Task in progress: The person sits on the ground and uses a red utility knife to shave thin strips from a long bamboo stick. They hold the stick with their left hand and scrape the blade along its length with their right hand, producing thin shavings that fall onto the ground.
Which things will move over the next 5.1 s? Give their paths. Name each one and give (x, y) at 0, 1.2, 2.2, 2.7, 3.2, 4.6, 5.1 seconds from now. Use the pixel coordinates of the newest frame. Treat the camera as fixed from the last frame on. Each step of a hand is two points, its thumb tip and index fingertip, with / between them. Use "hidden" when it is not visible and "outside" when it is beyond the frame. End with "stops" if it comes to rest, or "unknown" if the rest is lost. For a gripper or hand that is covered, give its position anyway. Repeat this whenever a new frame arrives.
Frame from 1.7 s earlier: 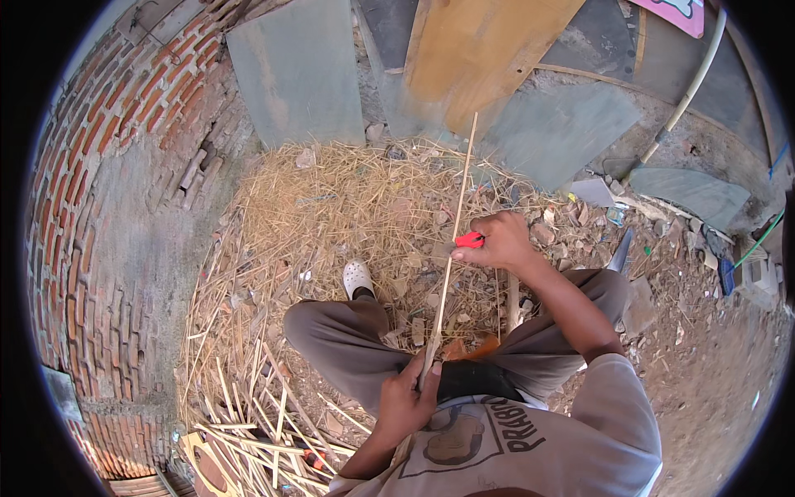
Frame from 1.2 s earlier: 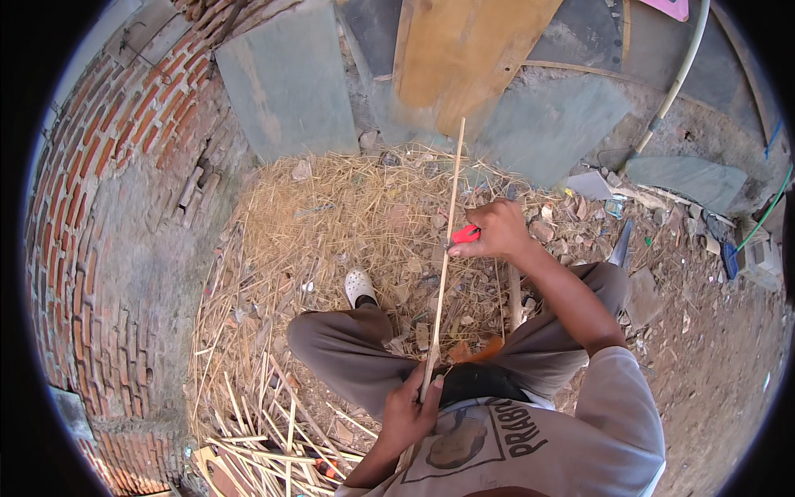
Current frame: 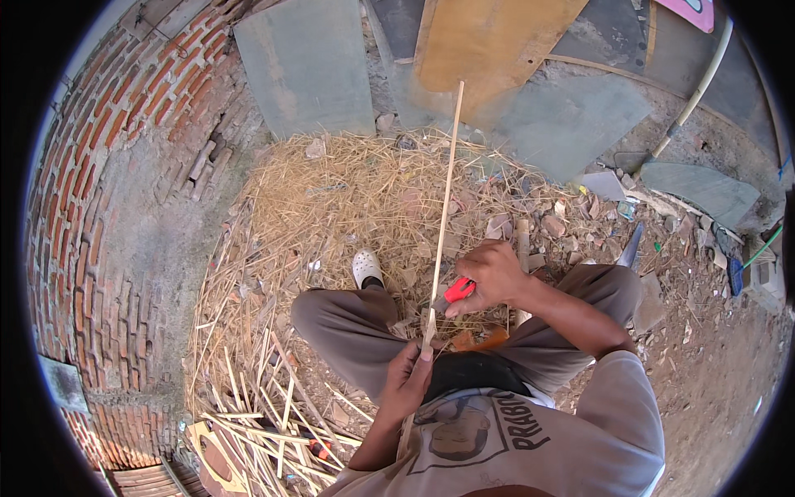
long bamboo stick: (439, 261) (469, 300) (481, 284) (493, 281) (526, 291) (269, 175) (468, 247)
red utility knife: (460, 291) (518, 167) (520, 185) (537, 170) hidden (525, 191) (558, 178)
left hand: (426, 353)/(439, 346) (450, 389)/(460, 388) (457, 387)/(466, 380) (466, 413)/(459, 394) (459, 414)/(461, 399) (396, 112)/(420, 105) (517, 262)/(515, 244)
right hand: (446, 306)/(474, 272) (506, 160)/(529, 176) (498, 190)/(518, 197) (515, 173)/(537, 178) (549, 123)/(556, 150) (509, 182)/(496, 200) (538, 161)/(545, 179)

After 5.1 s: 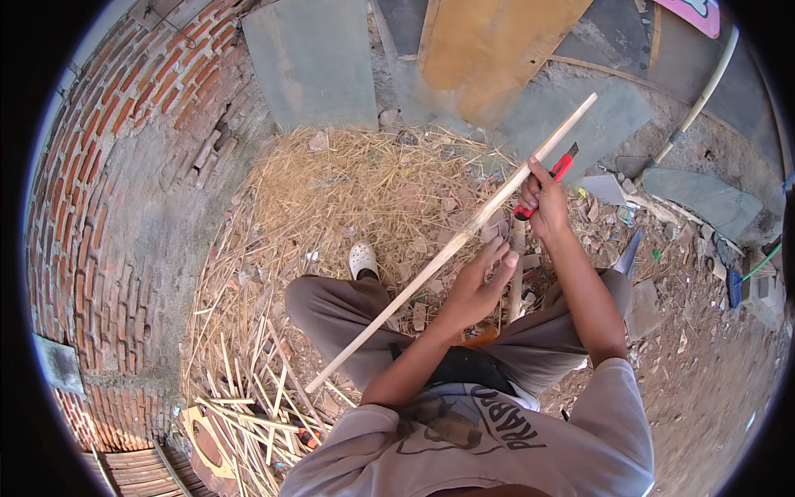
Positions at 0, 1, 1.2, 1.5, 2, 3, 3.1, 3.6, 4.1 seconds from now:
long bamboo stick: (457, 242) (451, 220) (421, 205) (393, 204) (384, 204) (462, 226) (461, 230) (473, 252) (439, 245)
red utility knife: (550, 178) (546, 169) (541, 177) (533, 211) (485, 215) (488, 203) (483, 217) (516, 176) (509, 197)
left hand: (503, 259)/(504, 242) (420, 299)/(427, 314) (404, 271)/(416, 285) (383, 235)/(397, 246) (384, 248)/(394, 244) (432, 311)/(433, 289) (430, 316)/(431, 294) (429, 348)/(433, 329) (408, 345)/(423, 329)
right hand: (531, 160)/(537, 178) (520, 159)/(531, 179) (510, 168)/(520, 189) (501, 191)/(512, 215) (470, 229)/(498, 222) (470, 212)/(502, 212) (467, 224)/(499, 219) (501, 178)/(525, 189) (485, 197)/(492, 208)

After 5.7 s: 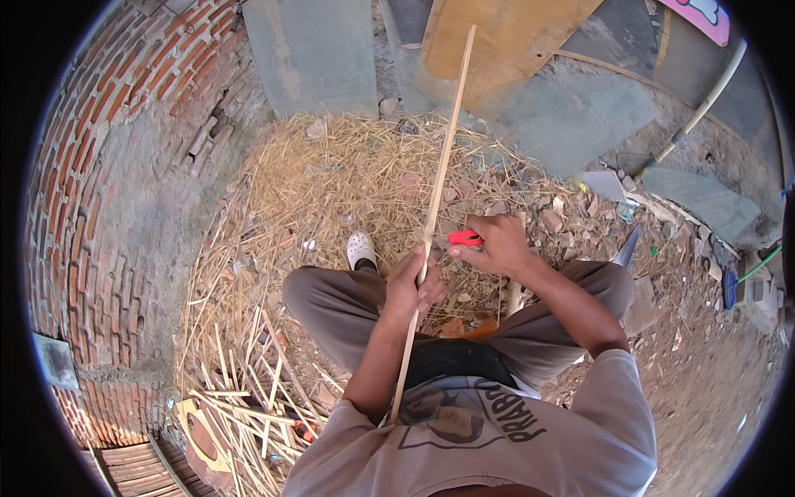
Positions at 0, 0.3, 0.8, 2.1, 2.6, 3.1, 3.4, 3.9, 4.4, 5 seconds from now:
long bamboo stick: (431, 226) (451, 237) (468, 249) (437, 225) (442, 241) (439, 245) (441, 245) (456, 262) (451, 257) (469, 262)
red utility knife: (465, 239) (476, 220) (519, 162) (454, 238) (467, 220) (457, 255) (458, 258) (496, 181) (486, 188) (472, 221)
left hand: (419, 247)/(434, 264) (436, 258)/(452, 277) (448, 301)/(456, 317) (430, 286)/(425, 267) (434, 296)/(430, 273) (424, 314)/(422, 291) (430, 311)/(424, 289) (438, 332)/(433, 303) (434, 332)/(427, 302) (439, 349)/(439, 329)
right hand: (450, 251)/(475, 234) (461, 228)/(492, 219) (503, 162)/(525, 173) (439, 259)/(474, 239) (451, 235)/(483, 217) (444, 271)/(472, 249) (446, 279)/(476, 255) (475, 195)/(505, 191) (469, 199)/(499, 192) (578, 117)/(589, 144)

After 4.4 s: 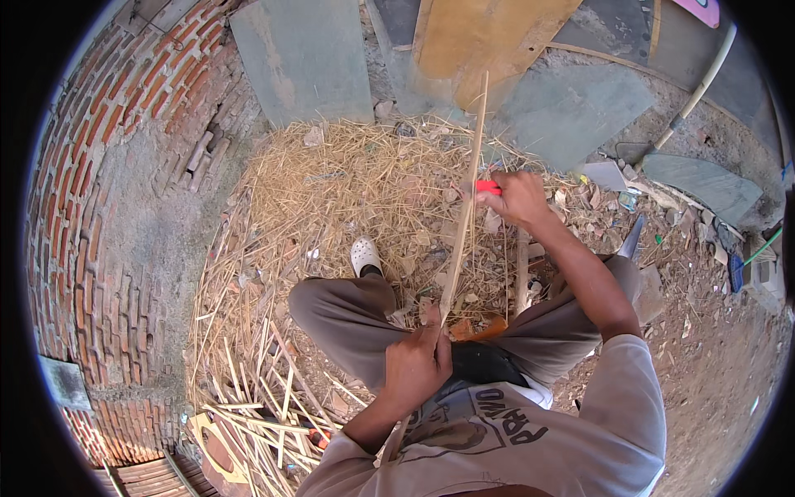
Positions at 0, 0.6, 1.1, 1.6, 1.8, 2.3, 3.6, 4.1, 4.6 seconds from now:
long bamboo stick: (456, 261) (475, 264) (440, 250) (438, 235) (438, 238) (438, 245) (504, 265) (434, 257) (431, 252)
red utility knife: (488, 188) (476, 223) (463, 256) (464, 235) (462, 230) (461, 245) hidden (481, 222) (451, 266)
left hand: (443, 336)/(434, 307) (449, 353)/(447, 333) (435, 298)/(432, 278) (435, 291)/(428, 271) (437, 294)/(431, 272) (434, 312)/(426, 289) (456, 376)/(459, 349) (427, 321)/(426, 297) (429, 321)/(420, 295)
right hand: (471, 200)/(501, 191) (576, 110)/(589, 136) (452, 277)/(486, 253) (448, 258)/(483, 229) (450, 236)/(483, 216) (447, 267)/(479, 244) (560, 100)/(572, 129) (463, 237)/(500, 227) (437, 290)/(473, 261)

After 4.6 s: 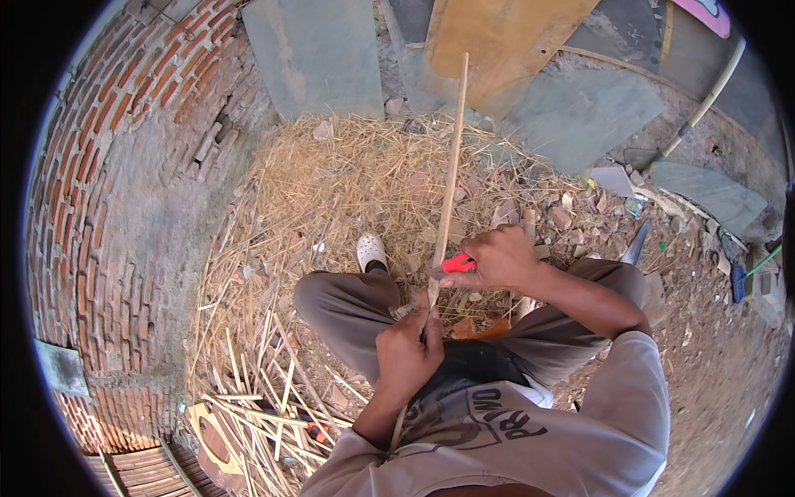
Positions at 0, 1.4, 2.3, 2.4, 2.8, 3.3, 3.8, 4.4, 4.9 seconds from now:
long bamboo stick: (440, 248) (431, 253) (462, 256) (488, 265) (511, 261) (472, 260) (449, 260) (444, 265) (459, 260)
red utility knife: (458, 263) (505, 190) (496, 184) (537, 146) (529, 155) (518, 169) (479, 218) (468, 237) (492, 193)
left hand: (435, 317)/(427, 291) (422, 309)/(428, 287) (448, 329)/(445, 303) (461, 345)/(459, 319) (453, 377)/(455, 347) (449, 345)/(447, 320) (437, 329)/(430, 301) (432, 335)/(429, 313) (440, 337)/(437, 312)
right hand: (444, 286)/(480, 259) (489, 203)/(520, 201) (475, 198)/(509, 192) (519, 147)/(543, 160) (593, 102)/(596, 136) (499, 175)/(529, 182) (458, 244)/(495, 231) (453, 255)/(489, 243) (470, 216)/(504, 207)

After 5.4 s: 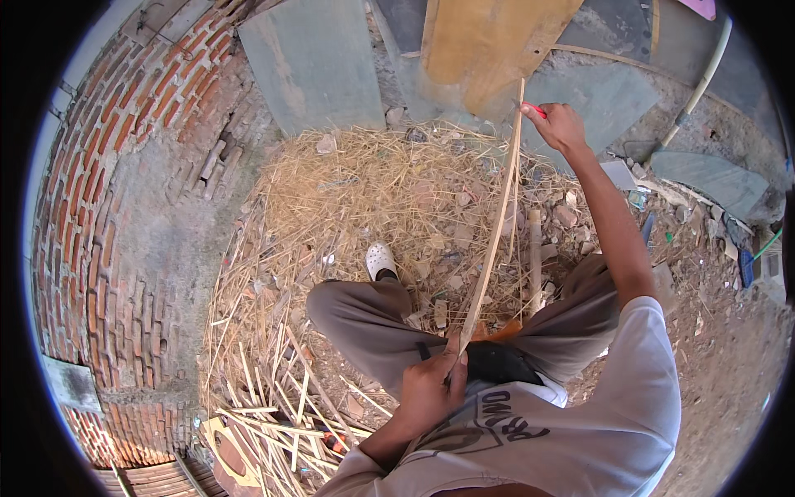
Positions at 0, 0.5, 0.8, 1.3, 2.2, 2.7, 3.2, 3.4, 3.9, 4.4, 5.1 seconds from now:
long bamboo stick: (487, 267) (456, 261) (458, 259) (458, 252) (495, 264) (522, 271) (456, 266) (456, 258) (461, 259) (497, 266) (547, 283)
red utility knife: (537, 111) (504, 205) (474, 277) (475, 262) (535, 136) (582, 110) (511, 207) (475, 271) (481, 249) (533, 160) (588, 105)
left hand: (462, 359)/(458, 334) (444, 336)/(442, 317) (447, 321)/(455, 302) (447, 320)/(447, 297) (473, 351)/(472, 328) (480, 375)/(485, 348) (444, 323)/(459, 312) (443, 315)/(458, 305) (455, 313)/(464, 309) (476, 343)/(482, 330) (480, 397)/(490, 375)
right hand: (516, 115)/(541, 128) (530, 139)/(549, 167) (462, 302)/(491, 269) (463, 283)/(497, 257) (520, 132)/(544, 148) (571, 96)/(586, 121) (495, 219)/(521, 210) (463, 296)/(496, 264) (469, 274)/(500, 241) (515, 163)/(541, 170) (589, 98)/(590, 126)

